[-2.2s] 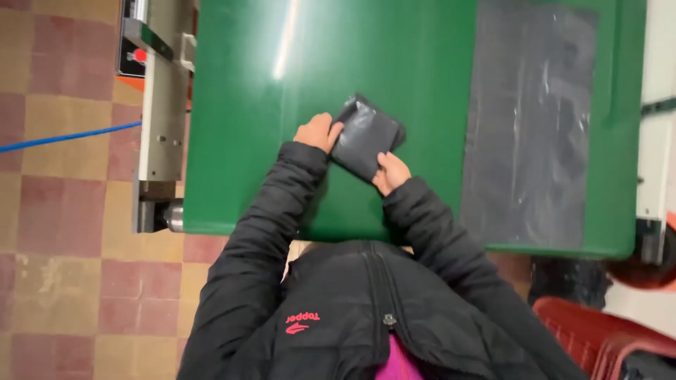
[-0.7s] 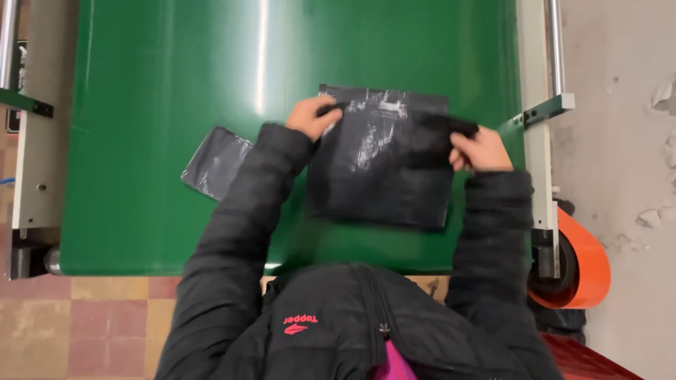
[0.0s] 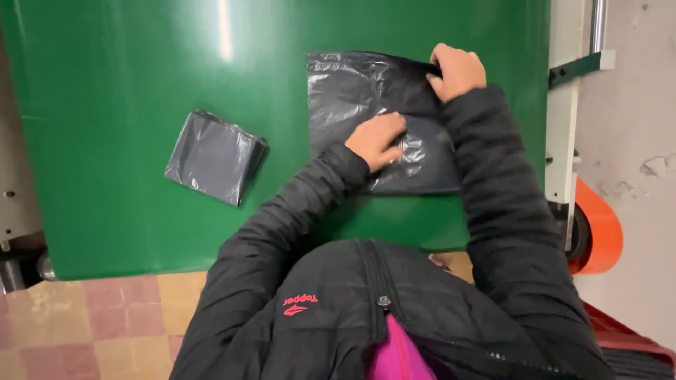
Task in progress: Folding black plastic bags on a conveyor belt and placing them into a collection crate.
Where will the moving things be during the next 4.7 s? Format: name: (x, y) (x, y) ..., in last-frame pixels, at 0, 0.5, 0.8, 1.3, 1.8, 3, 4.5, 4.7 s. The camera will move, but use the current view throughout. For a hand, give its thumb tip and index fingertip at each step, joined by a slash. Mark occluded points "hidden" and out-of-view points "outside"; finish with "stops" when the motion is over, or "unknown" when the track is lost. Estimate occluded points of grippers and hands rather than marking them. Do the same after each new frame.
black plastic bag: (214, 157) (214, 157) (214, 157) (214, 157) (214, 157) (371, 266) hidden hidden
black plastic bag: (380, 116) (389, 148) (398, 153) (419, 159) (364, 163) (387, 297) hidden hidden
left hand: (401, 159)/(404, 130) (320, 140)/(304, 113) (351, 175)/(348, 170) (397, 143)/(386, 134) (349, 155)/(338, 143) (362, 231)/(374, 224) (342, 250)/(337, 248) (298, 222)/(290, 230)
right hand: (426, 81)/(435, 67) (438, 165)/(433, 159) (383, 194)/(378, 167) (429, 178)/(422, 163) (381, 166)/(397, 143) (374, 236)/(387, 219) (401, 288)/(404, 271) (380, 243)/(382, 227)

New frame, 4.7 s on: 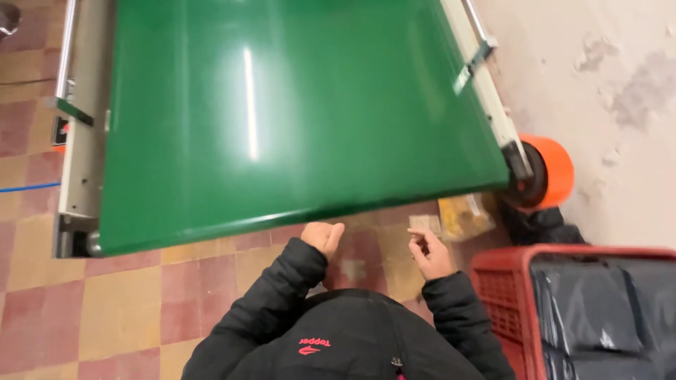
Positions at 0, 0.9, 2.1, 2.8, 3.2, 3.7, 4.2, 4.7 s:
black plastic bag: hidden (391, 129) (374, 175) (381, 193) (380, 201) (377, 188) (384, 195) (390, 190)
left hand: (343, 227)/(334, 241) (387, 258)/(384, 220) (325, 139)/(324, 137) (392, 185)/(391, 168) (307, 171)/(344, 166) (344, 210)/(344, 198) (348, 171)/(355, 185) (318, 212)/(303, 194)
right hand: (412, 244)/(411, 231) (452, 183)/(474, 177) (433, 152)/(438, 149) (412, 153)/(417, 142) (422, 189)/(417, 184) (408, 194)/(402, 179) (391, 215)/(389, 208) (382, 203)/(389, 195)

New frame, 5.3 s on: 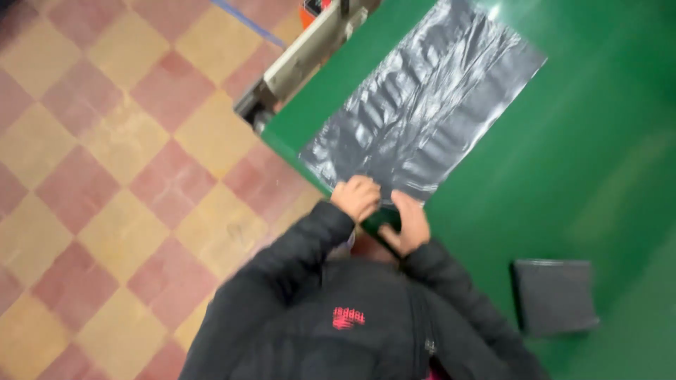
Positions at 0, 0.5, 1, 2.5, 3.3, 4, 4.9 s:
black plastic bag: (555, 297) (555, 297) (555, 297) (555, 297) (555, 297) (564, 236) (588, 270)
black plastic bag: (425, 106) (466, 122) (454, 106) (482, 134) (446, 134) (589, 232) (617, 276)
left hand: (375, 207)/(376, 196) (391, 151)/(395, 145) (461, 17)/(455, 14) (430, 126)/(432, 123) (447, 106)/(437, 93) (594, 207)/(582, 197) (612, 277)/(631, 270)
right hand: (380, 231)/(394, 196) (494, 226)/(495, 224) (528, 72)/(548, 58) (479, 163)/(481, 146) (438, 153)/(445, 154) (604, 246)/(652, 254) (614, 282)/(672, 260)

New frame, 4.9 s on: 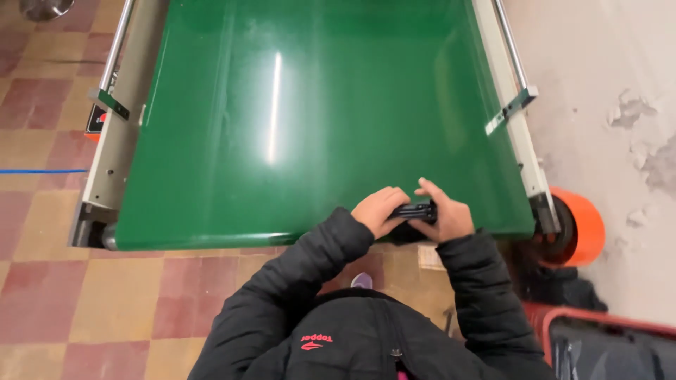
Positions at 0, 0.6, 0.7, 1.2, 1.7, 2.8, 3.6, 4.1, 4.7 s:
black plastic bag: (412, 216) (495, 320) outside outside outside hidden hidden hidden hidden
black plastic bag: (412, 212) (519, 326) outside outside outside hidden hidden hidden hidden
black plastic bag: hidden hidden hidden hidden hidden (455, 129) (442, 144) (429, 161) (436, 153)
left hand: (404, 218)/(407, 205) (452, 294)/(456, 275) (478, 318)/(484, 301) (512, 372)/(519, 363) (462, 306)/(442, 306) (431, 225)/(441, 208) (408, 153)/(406, 152) (389, 116)/(381, 115) (369, 149)/(393, 151)
right hand: (412, 219)/(426, 176) (550, 339)/(554, 329) outside outside outside (499, 195)/(539, 188) (531, 178)/(518, 164) (456, 129)/(466, 106) (482, 146)/(480, 139)

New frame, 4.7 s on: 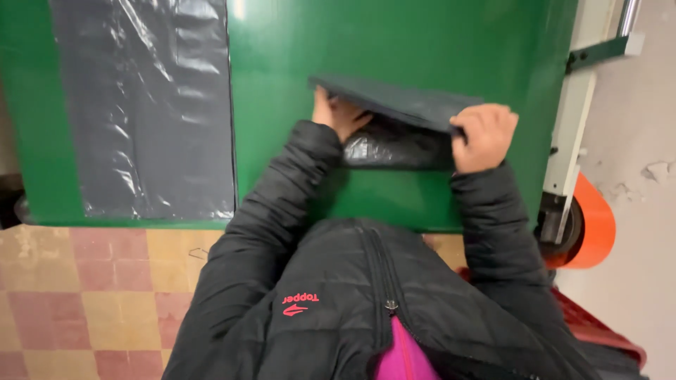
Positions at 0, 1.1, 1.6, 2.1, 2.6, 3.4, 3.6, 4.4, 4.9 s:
black plastic bag: (399, 119) (409, 137) (423, 138) (420, 179) stops
black plastic bag: (148, 106) (148, 106) (148, 106) (148, 106) (154, 112) (228, 145) (204, 124) (213, 86) (240, 119)
left hand: (320, 82)/(356, 84) (378, 113)/(371, 127) (352, 138)/(343, 124) (249, 219)/(225, 186) (212, 205)/(205, 201) (169, 244)/(170, 230) (132, 159)/(130, 152) (243, 107)/(237, 85) (164, 90)/(176, 72)
right hand: (458, 128)/(456, 124) (418, 169)/(419, 155) (448, 162)/(470, 149) (275, 219)/(269, 169) (240, 232)/(224, 202) (328, 207)/(320, 190) (320, 146)/(320, 132) (268, 34)/(272, 14) (285, 154)/(273, 151)

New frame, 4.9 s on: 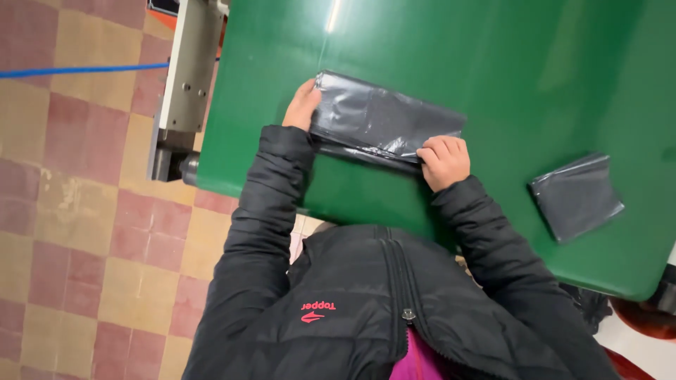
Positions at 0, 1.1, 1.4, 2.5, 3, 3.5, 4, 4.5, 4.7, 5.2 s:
black plastic bag: (576, 196) (576, 196) (576, 196) (609, 135) outside (675, 347) hidden hidden hidden hidden
black plastic bag: (386, 121) (408, 151) (414, 146) (640, 138) outside outside hidden hidden hidden hidden
black plastic bag: hidden hidden hidden hidden hidden hidden (380, 79) (380, 79) (380, 79) (364, 67)
left hand: (316, 92)/(318, 80) (383, 126)/(378, 133) (387, 115)/(373, 104) (576, 103)/(554, 80) outside (587, 213)/(596, 202) (551, 223)/(553, 211) (429, 209)/(420, 165) (397, 207)/(388, 162) (397, 186)/(394, 163)
right hand: (424, 156)/(419, 151) (410, 174)/(409, 161) (403, 161)/(400, 143) (597, 128)/(648, 108) outside outside outside (665, 275)/(670, 254) (511, 184)/(505, 172) (421, 132)/(424, 148)

